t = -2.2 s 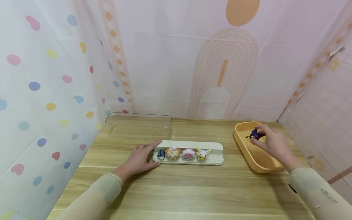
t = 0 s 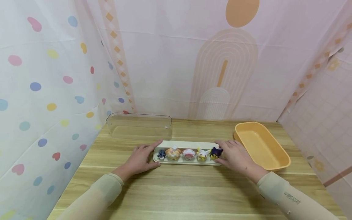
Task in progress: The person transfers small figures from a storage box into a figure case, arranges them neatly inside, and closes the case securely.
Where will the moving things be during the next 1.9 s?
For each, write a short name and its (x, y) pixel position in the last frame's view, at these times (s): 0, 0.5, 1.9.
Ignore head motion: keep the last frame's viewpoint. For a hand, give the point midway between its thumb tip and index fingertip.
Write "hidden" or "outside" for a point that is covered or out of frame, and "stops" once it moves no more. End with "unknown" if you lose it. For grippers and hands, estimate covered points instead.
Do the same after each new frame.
left hand: (154, 151) (142, 142) (131, 122)
right hand: (207, 150) (216, 145) (225, 138)

